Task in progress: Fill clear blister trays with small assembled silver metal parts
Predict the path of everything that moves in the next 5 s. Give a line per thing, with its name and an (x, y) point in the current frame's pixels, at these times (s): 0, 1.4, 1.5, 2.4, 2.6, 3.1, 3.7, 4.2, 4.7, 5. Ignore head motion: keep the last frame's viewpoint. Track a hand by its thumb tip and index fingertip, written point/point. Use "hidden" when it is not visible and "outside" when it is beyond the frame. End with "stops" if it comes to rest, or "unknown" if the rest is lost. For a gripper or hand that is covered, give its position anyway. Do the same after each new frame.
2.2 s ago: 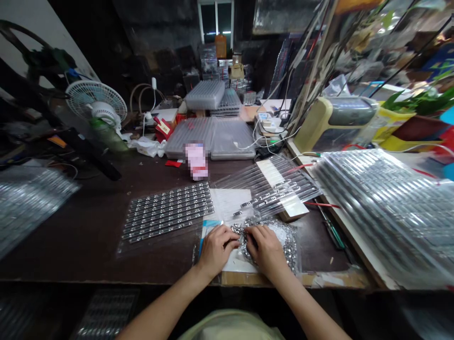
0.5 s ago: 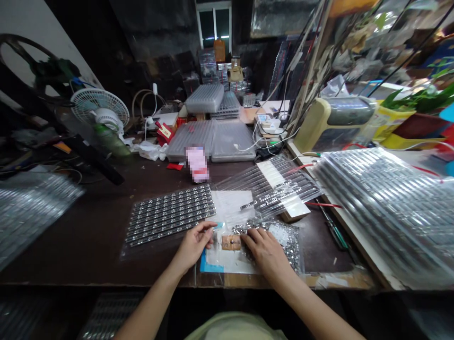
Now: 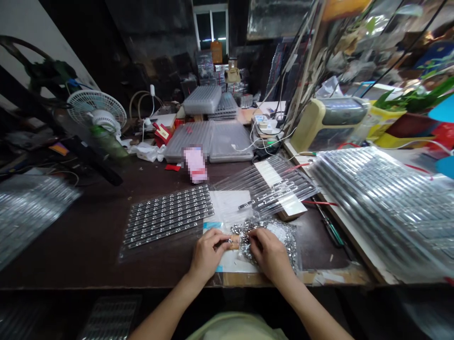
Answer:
small silver metal part: (226, 242) (219, 232) (223, 232) (236, 239) (221, 229) (198, 221) hidden hidden hidden hidden
small silver metal part: hidden hidden hidden hidden hidden hidden (225, 207) (214, 236) (228, 241) (228, 241)
left hand: (230, 242)/(233, 238) (223, 229)/(225, 228) (226, 230)/(229, 229) (237, 240)/(240, 237) (222, 228)/(225, 226) (201, 220)/(204, 217) (225, 207)/(226, 205) (220, 236)/(222, 233) (229, 241)/(233, 237) (230, 241)/(233, 239)
right hand: (253, 237)/(248, 237) (248, 238)/(250, 240) (249, 236)/(248, 237) (242, 238)/(241, 238) (240, 235)/(241, 237) (230, 240)/(228, 240) (231, 240)/(227, 238) (248, 236)/(249, 239) (255, 232)/(246, 229) (248, 234)/(244, 234)

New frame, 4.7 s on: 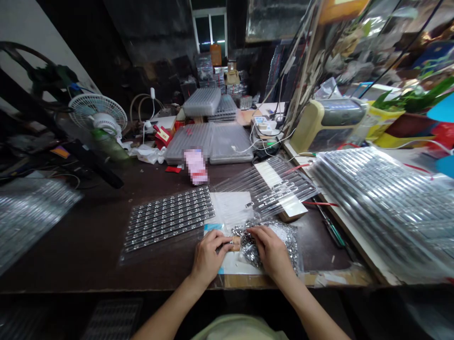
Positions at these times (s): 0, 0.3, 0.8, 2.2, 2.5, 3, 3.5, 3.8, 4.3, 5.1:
small silver metal part: (228, 243) (228, 243) (218, 236) (237, 243) (209, 220) hidden hidden hidden hidden hidden
small silver metal part: (249, 205) (249, 205) (249, 205) (249, 205) (249, 205) (249, 205) (216, 214) (210, 239) (227, 242) (220, 237)
left hand: (230, 243)/(234, 239) (231, 243)/(234, 240) (221, 234)/(224, 232) (237, 242)/(242, 241) (213, 219)/(214, 218) (237, 207)/(239, 206) (217, 213)/(220, 208) (216, 237)/(218, 233) (230, 242)/(233, 239) (223, 236)/(226, 234)
right hand: (256, 234)/(246, 230) (249, 236)/(245, 236) (232, 241)/(229, 239) (254, 233)/(247, 230) (235, 242)/(235, 244) (230, 241)/(228, 242) (245, 238)/(245, 234) (248, 237)/(249, 240) (253, 234)/(250, 235) (230, 241)/(227, 241)

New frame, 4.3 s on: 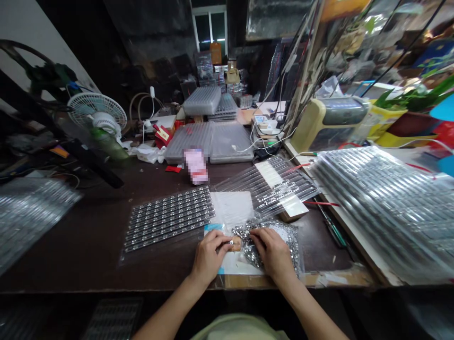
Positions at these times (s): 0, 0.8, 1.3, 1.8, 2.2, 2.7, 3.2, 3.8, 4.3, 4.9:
small silver metal part: (228, 243) (220, 237) (223, 235) (237, 243) (233, 237) (208, 221) hidden hidden hidden hidden
bunch of small silver metal parts: (273, 198) (273, 198) (273, 198) (273, 198) (273, 198) (273, 198) (273, 198) (262, 200) (236, 213) (236, 213)
small silver metal part: hidden hidden hidden hidden hidden hidden hidden hidden (221, 210) (211, 227)
left hand: (230, 242)/(234, 239) (223, 236)/(227, 234) (229, 235)/(232, 232) (239, 242)/(243, 241) (233, 234)/(236, 233) (210, 220)/(213, 219) (229, 206)/(229, 195) (232, 207)/(227, 194) (226, 208)/(228, 208) (211, 225)/(214, 221)
right hand: (254, 234)/(250, 235) (230, 242)/(227, 241) (249, 237)/(248, 238) (256, 237)/(254, 238) (257, 237)/(248, 231) (234, 241)/(235, 242) (239, 236)/(235, 231) (265, 199)/(264, 186) (245, 239)/(246, 236) (241, 240)/(245, 237)

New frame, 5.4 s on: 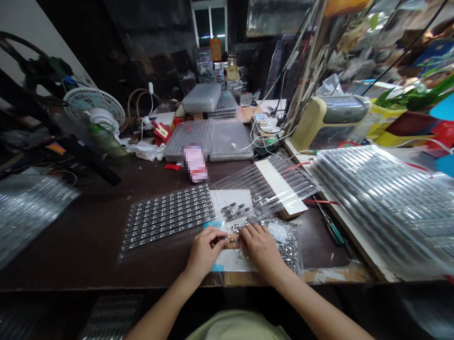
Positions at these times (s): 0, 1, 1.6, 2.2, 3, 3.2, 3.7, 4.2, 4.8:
small silver metal part: (222, 239) (218, 233) (235, 238) (236, 239) hidden hidden hidden hidden hidden
small silver metal part: hidden hidden hidden hidden (221, 208) (218, 205) (218, 237) (230, 241) (219, 232)
left hand: (226, 239)/(229, 236) (222, 231)/(225, 230) (238, 238)/(241, 236) (237, 238)/(240, 237) (225, 206)/(226, 208) (219, 204)/(221, 205) (221, 238)/(224, 235) (231, 241)/(235, 237) (220, 231)/(223, 229)
right hand: (242, 235)/(242, 239) (230, 240)/(228, 238) (247, 233)/(246, 236) (248, 234)/(243, 232) (231, 239)/(229, 238) (244, 235)/(243, 232) (241, 233)/(244, 237) (247, 236)/(243, 237) (230, 239)/(228, 240)

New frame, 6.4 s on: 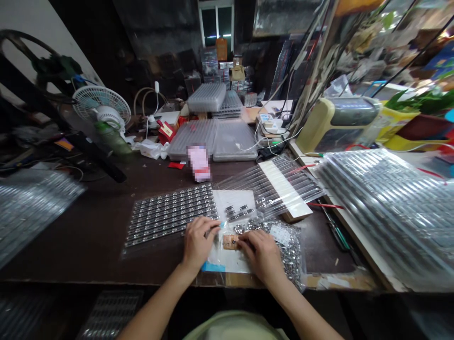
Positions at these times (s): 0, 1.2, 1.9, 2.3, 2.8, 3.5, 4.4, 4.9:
small silver metal part: hidden (210, 232) (229, 240) (231, 241) (223, 235) (239, 240) (191, 227) hidden
left hand: (219, 227)/(221, 224) (215, 231)/(219, 228) (232, 240)/(235, 237) (234, 242)/(236, 239) (226, 233)/(228, 231) (243, 242)/(246, 240) (194, 227)/(198, 225) (224, 213)/(226, 212)
right hand: (242, 239)/(241, 241) (240, 238)/(237, 232) (253, 235)/(250, 236) (248, 235)/(245, 235) (237, 239)/(235, 234) (254, 238)/(252, 239) (233, 239)/(234, 242) (249, 238)/(248, 239)

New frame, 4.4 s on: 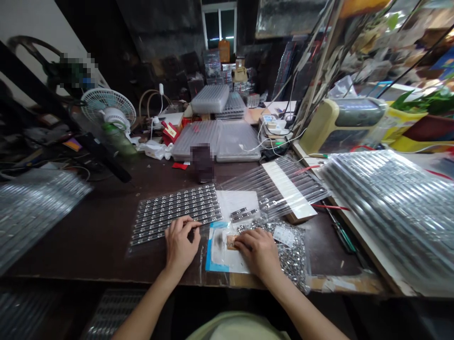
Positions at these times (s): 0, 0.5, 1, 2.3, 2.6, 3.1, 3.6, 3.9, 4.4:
small silver metal part: hidden (227, 213) (227, 238) (227, 236) (231, 230) (242, 241) (236, 235) (195, 228) hidden
left hand: (198, 227)/(201, 225) (228, 213)/(230, 212) (230, 239)/(233, 236) (231, 235)/(234, 232) (235, 232)/(238, 230) (246, 242)/(250, 240) (235, 233)/(239, 231) (198, 227)/(201, 226) (233, 211)/(233, 213)
right hand: (237, 240)/(238, 242) (253, 238)/(252, 240) (254, 239)/(253, 243) (244, 238)/(241, 235) (252, 236)/(253, 240) (257, 234)/(253, 234) (246, 239)/(248, 241) (237, 241)/(235, 241) (247, 239)/(245, 231)

